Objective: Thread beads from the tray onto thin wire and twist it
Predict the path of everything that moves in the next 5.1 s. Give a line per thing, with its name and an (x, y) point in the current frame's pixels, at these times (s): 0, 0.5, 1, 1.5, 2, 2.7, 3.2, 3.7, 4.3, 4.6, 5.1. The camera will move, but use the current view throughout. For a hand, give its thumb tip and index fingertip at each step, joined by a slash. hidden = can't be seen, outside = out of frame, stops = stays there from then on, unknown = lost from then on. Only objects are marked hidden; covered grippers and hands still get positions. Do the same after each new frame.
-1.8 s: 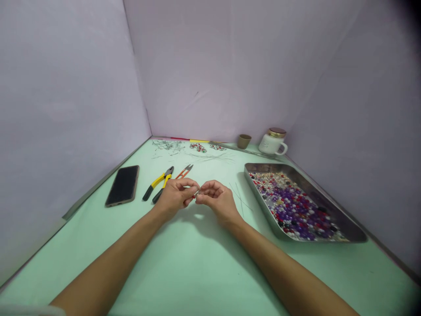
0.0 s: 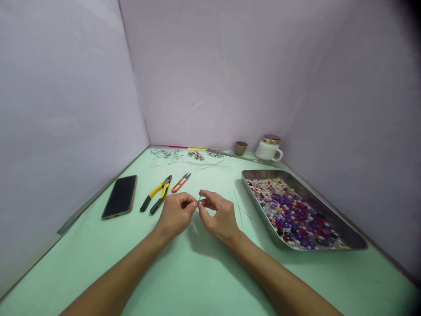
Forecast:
left hand: (197, 203)/(198, 208) (198, 205)/(198, 210) (198, 204)/(197, 210) (196, 205)/(195, 210) (196, 207)/(197, 212) (193, 205)/(198, 205) (190, 210)/(195, 209) (194, 206)/(198, 202) (191, 206)/(195, 211) (193, 207)/(194, 208) (193, 198)/(192, 202)
right hand: (202, 207)/(198, 191) (203, 206)/(200, 194) (204, 204)/(200, 194) (203, 204)/(199, 194) (201, 206)/(197, 197) (202, 206)/(195, 197) (203, 210)/(194, 201) (202, 207)/(194, 197) (200, 209)/(190, 203) (197, 213)/(194, 189) (202, 209)/(197, 187)

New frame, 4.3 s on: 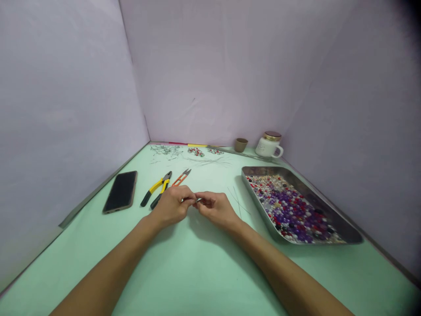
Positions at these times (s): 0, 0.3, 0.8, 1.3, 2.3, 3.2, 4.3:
small beaded wire piece: (198, 200) (197, 200) (198, 197) (199, 201) (200, 207) (198, 210) (202, 195)
left hand: (191, 201)/(195, 206) (193, 202)/(194, 203) (193, 193)/(192, 197) (195, 202)/(198, 204) (198, 209)/(201, 212) (194, 212)/(198, 216) (203, 200)/(200, 200)
right hand: (200, 204)/(190, 199) (197, 208)/(194, 184) (202, 204)/(197, 183) (206, 205)/(195, 190) (208, 211)/(200, 209) (207, 213)/(201, 214) (203, 200)/(205, 193)

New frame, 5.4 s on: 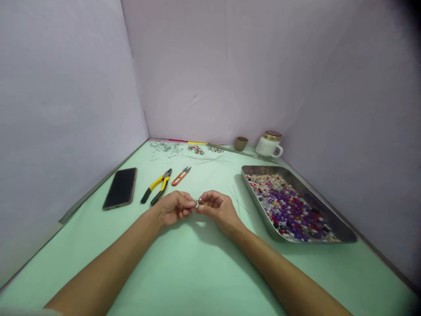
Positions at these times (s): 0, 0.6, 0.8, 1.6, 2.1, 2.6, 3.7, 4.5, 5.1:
small beaded wire piece: (198, 203) (202, 194) (202, 194) (202, 197) (203, 194) (204, 196) (200, 203) (202, 196) (200, 195)
left hand: (194, 206)/(191, 203) (197, 195)/(203, 195) (197, 198)/(203, 197) (200, 198)/(201, 200) (202, 196)/(201, 201) (202, 197)/(204, 196) (202, 196)/(205, 199) (198, 198)/(202, 194) (194, 195)/(199, 194)
right hand: (199, 208)/(202, 201) (205, 197)/(208, 192) (203, 199)/(206, 193) (203, 199)/(205, 192) (205, 196)/(207, 190) (206, 195)/(201, 195) (204, 204)/(203, 205) (203, 197)/(204, 198) (205, 198)/(205, 199)

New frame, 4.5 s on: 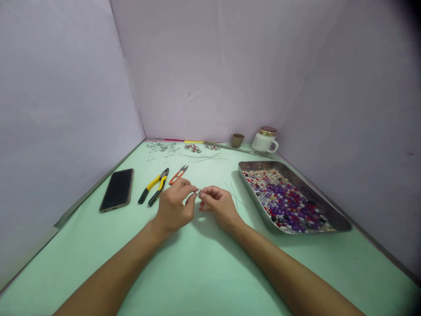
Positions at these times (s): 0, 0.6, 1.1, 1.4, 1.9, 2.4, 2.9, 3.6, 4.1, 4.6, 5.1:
small beaded wire piece: (199, 193) (197, 193) (212, 185) (209, 189) (216, 189) (223, 183) (223, 180) (221, 182) (218, 184) stops
orange thread snips: (179, 175) (179, 175) (179, 175) (181, 173) (190, 181) (202, 181) (210, 187) (206, 191) stops
left hand: (195, 195)/(199, 191) (191, 193)/(196, 191) (175, 181)/(173, 177) (171, 187)/(174, 182) (183, 189)/(182, 186) (196, 185)/(194, 199) (205, 194)/(207, 199) (204, 198)/(206, 198) (203, 198)/(206, 202) (203, 197)/(205, 199) (202, 197)/(206, 195)
right hand: (200, 194)/(201, 195) (202, 195)/(202, 196) (213, 184)/(210, 178) (213, 190)/(207, 181) (219, 188)/(212, 183) (227, 181)/(221, 177) (227, 181)/(221, 175) (224, 183)/(218, 176) (222, 186)/(215, 178) stops

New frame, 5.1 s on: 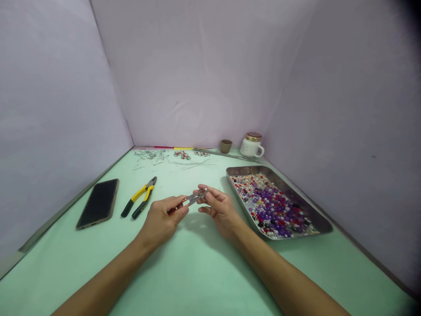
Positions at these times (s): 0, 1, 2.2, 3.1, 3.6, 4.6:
small beaded wire piece: (203, 193) (201, 195) (193, 204) (189, 217) (187, 217) (188, 207)
orange thread snips: (187, 201) (186, 201) (161, 203) stops
left hand: (187, 208)/(191, 205) (186, 207)/(190, 206) (186, 206)/(188, 204) (186, 217)/(188, 219) (184, 218)/(186, 224) (189, 210)/(188, 212)
right hand: (206, 195)/(200, 187) (205, 195)/(198, 190) (193, 204)/(196, 204) (193, 218)/(191, 218) (193, 219)/(191, 219) (191, 209)/(190, 206)

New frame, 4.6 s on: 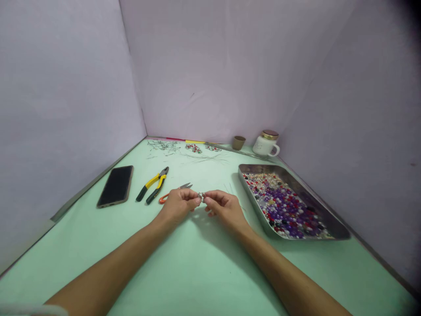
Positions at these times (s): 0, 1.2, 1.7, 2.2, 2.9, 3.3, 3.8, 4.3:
small beaded wire piece: (201, 197) (203, 203) (203, 207) (202, 201) (201, 200) (198, 204) (203, 201) (203, 200)
left hand: (202, 200)/(201, 203) (203, 203)/(201, 204) (203, 203)/(201, 206) (203, 198)/(200, 202) (201, 200)/(199, 203) (200, 206)/(200, 210) (197, 204)/(200, 211) (199, 204)/(198, 206)
right hand: (205, 199)/(203, 197) (205, 202)/(202, 201) (203, 204)/(202, 204) (203, 202)/(201, 200) (202, 207)/(199, 195) (201, 212)/(194, 200) (207, 196)/(201, 200) (205, 198)/(199, 200)

